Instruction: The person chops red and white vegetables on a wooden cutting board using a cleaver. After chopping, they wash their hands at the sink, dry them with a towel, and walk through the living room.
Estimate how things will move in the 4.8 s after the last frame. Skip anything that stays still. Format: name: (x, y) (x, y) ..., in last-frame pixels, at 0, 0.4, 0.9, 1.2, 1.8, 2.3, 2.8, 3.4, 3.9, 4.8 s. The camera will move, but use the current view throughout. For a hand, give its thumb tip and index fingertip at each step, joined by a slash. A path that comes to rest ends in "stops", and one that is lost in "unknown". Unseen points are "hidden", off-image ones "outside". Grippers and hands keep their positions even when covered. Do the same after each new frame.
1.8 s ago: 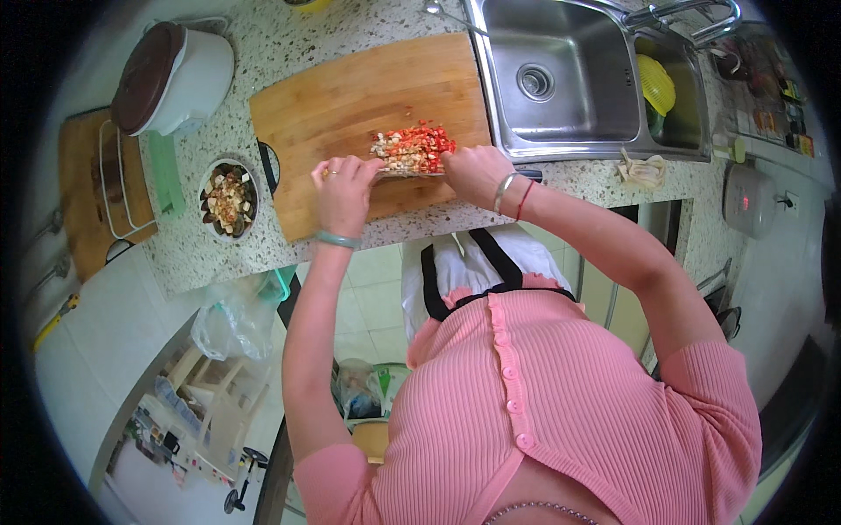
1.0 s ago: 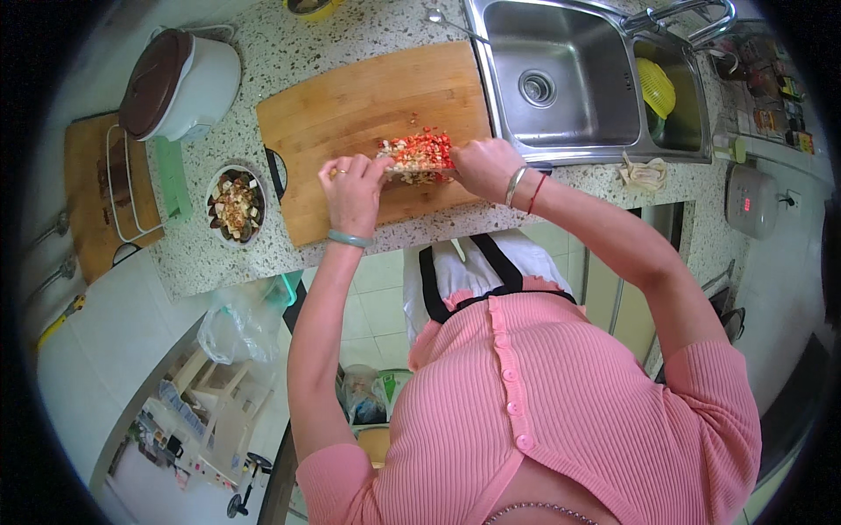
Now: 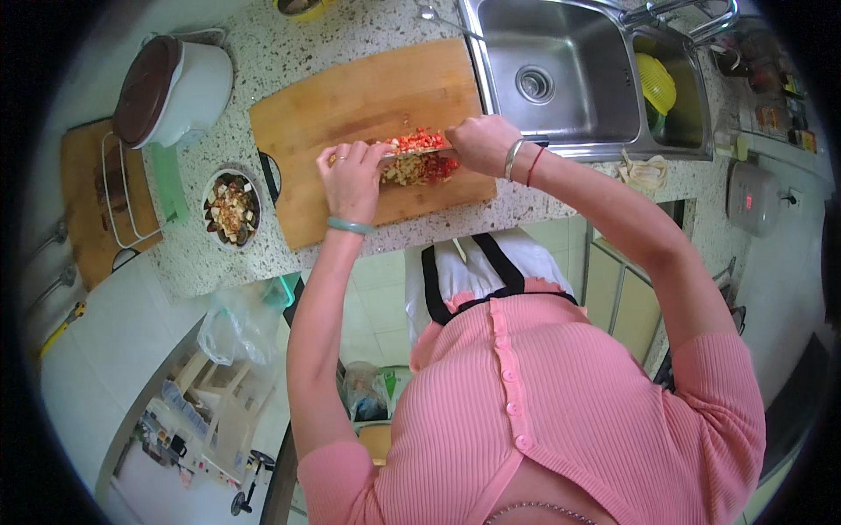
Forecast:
cleaver with black handle: (431, 151) (433, 139) (434, 155) (426, 150) (425, 137) (426, 141) (430, 141) (429, 150) (434, 162) (438, 182)
left hand: (380, 159)/(385, 145) (381, 148)/(384, 137) (384, 159)/(387, 148) (378, 159)/(381, 150) (378, 145)/(380, 139) (376, 147)/(380, 142) (378, 145)/(382, 139) (380, 155)/(384, 148) (385, 166)/(386, 163) (384, 183)/(387, 179)
right hand: (451, 149)/(468, 148) (450, 141)/(463, 135) (452, 152)/(463, 149) (456, 148)/(465, 151) (455, 137)/(466, 140) (458, 141)/(465, 144) (452, 142)/(468, 137) (464, 153)/(468, 155) (467, 166)/(469, 165) (465, 179)/(467, 178)

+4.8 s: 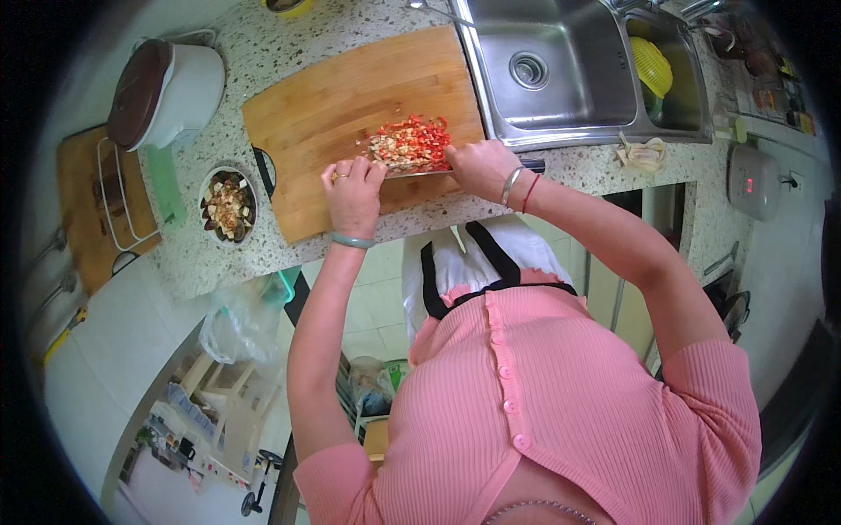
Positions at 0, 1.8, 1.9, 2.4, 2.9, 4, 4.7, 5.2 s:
cleaver with black handle: (432, 172) (422, 137) (432, 139) (424, 137) (436, 152) (426, 141) (425, 143) (434, 134)
left hand: (378, 176)/(381, 172) (378, 147)/(377, 143) (384, 150)/(385, 146) (371, 151)/(374, 144) (384, 160)/(386, 154) (376, 149)/(376, 145) (372, 152)/(373, 147) (380, 141)/(382, 137)
right hand: (459, 168)/(462, 167) (455, 131)/(464, 132) (460, 139)/(468, 133) (450, 139)/(463, 135) (460, 138)/(467, 141) (458, 138)/(464, 141) (452, 142)/(466, 143) (457, 132)/(465, 130)

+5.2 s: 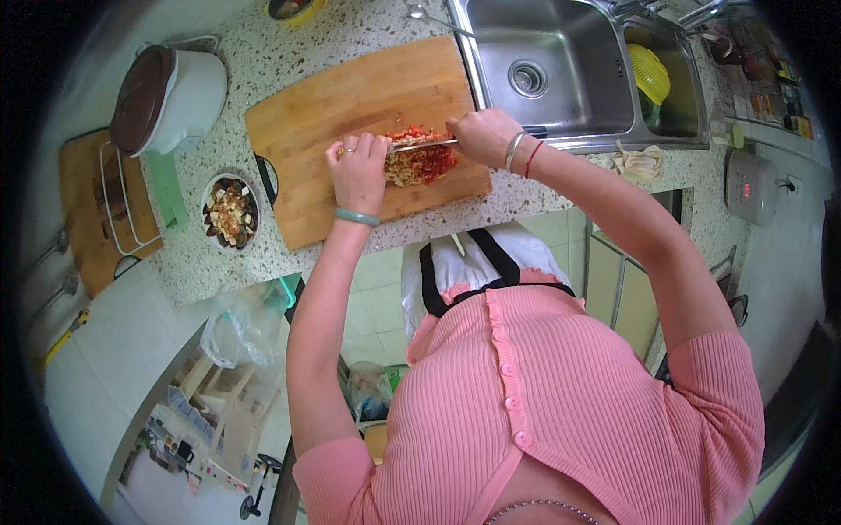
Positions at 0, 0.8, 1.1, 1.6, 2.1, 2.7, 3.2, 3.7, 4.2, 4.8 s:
cleaver with black handle: (434, 144) (426, 161) (389, 179) (419, 157) (434, 149) (424, 122) (450, 129) (423, 138) (422, 151) (426, 168)
left hand: (381, 150)/(383, 147) (371, 159)/(377, 155) (336, 159)/(347, 154) (367, 140)/(368, 133) (380, 147)/(384, 142) (371, 119)/(371, 115) (402, 107)/(407, 106) (369, 123)/(372, 120) (368, 148)/(369, 146) (376, 173)/(378, 164)
right hand: (456, 143)/(465, 140) (453, 167)/(457, 164) (401, 194)/(419, 197) (437, 173)/(448, 175) (458, 150)/(466, 152) (451, 117)/(456, 117) (482, 137)/(485, 137) (453, 140)/(457, 141) (447, 151)/(456, 150) (449, 167)/(456, 159)

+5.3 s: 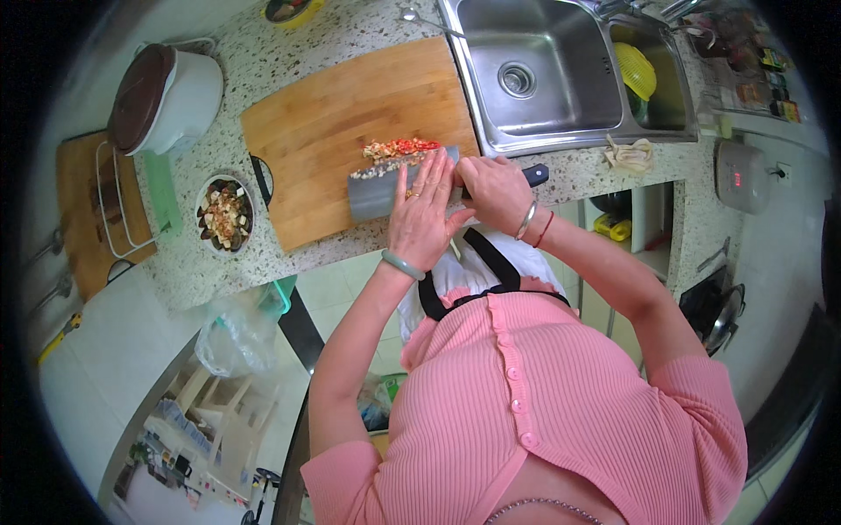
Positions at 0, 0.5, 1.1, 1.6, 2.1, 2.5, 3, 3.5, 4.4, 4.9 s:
cleaver with black handle: (410, 182) (419, 181) (478, 154) (444, 145) (444, 138) (450, 170) (451, 140) (450, 138) (396, 174) (417, 154)
pile of chopped red and white vegetables: (401, 150) (401, 150) (401, 155) (414, 158) (387, 157) (387, 157) (416, 158) (414, 159) (404, 157) (404, 157)
left hand: (473, 213)/(449, 157) (470, 209)/(449, 148) (422, 193)/(395, 143) (390, 172)/(409, 146) (450, 243)/(453, 184) (439, 213)/(430, 152) (398, 164)/(400, 132) (395, 166)/(403, 135) (341, 160)/(337, 141) (360, 165)/(357, 146)
right hand: (463, 193)/(465, 178) (476, 183)/(475, 174) (527, 168)/(529, 157) (474, 193)/(472, 184) (468, 175)/(465, 188) (480, 200)/(487, 217) (488, 183)/(491, 175) (486, 179)/(485, 164) (429, 209)/(432, 209) (453, 194)/(457, 201)

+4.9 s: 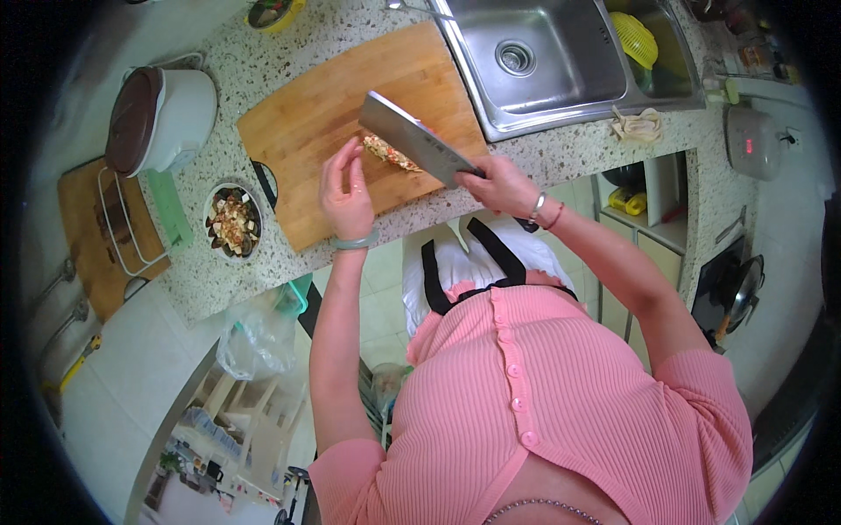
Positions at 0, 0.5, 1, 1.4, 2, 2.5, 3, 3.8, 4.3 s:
cleaver with black handle: (418, 142) (453, 117) (450, 113) (400, 116) (441, 171) (429, 145) (432, 149) (419, 147) (424, 148)
left hand: (361, 159)/(355, 140) (397, 151)/(392, 119) (387, 152)/(373, 122) (361, 163)/(356, 149) (392, 186)/(389, 171) (381, 164)/(379, 159) (379, 169)/(380, 162) (368, 163)/(370, 158) (369, 168)/(372, 161)
right hand: (459, 179)/(464, 186) (494, 161)/(496, 165) (498, 141)/(493, 138) (456, 111)/(443, 105) (466, 168)/(479, 163) (457, 134)/(468, 133) (464, 134)/(471, 137) (454, 135)/(459, 139) (455, 138)/(463, 142)

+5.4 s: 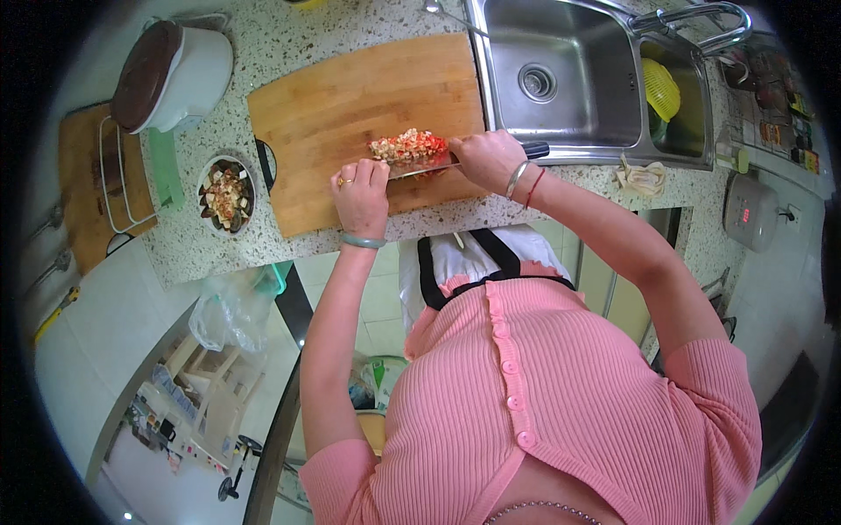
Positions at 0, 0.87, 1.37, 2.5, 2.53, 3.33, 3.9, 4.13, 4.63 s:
cleaver with black handle: (434, 163) (418, 146) (429, 151) (432, 158) (429, 157) (423, 142) (425, 135) (435, 139) (427, 154)
left hand: (382, 175)/(383, 170) (371, 156)/(366, 153) (377, 160)/(379, 155) (379, 167)/(380, 162) (378, 166)/(379, 161) (370, 160)/(372, 151) (372, 150)/(374, 144) (379, 149)/(383, 142) (376, 163)/(377, 159)
right hand: (461, 155)/(465, 158) (455, 136)/(462, 139) (457, 143)/(466, 145) (461, 149)/(467, 153) (460, 148)/(467, 152) (453, 140)/(462, 141) (456, 133)/(466, 132) (461, 137)/(469, 134) (458, 151)/(464, 155)

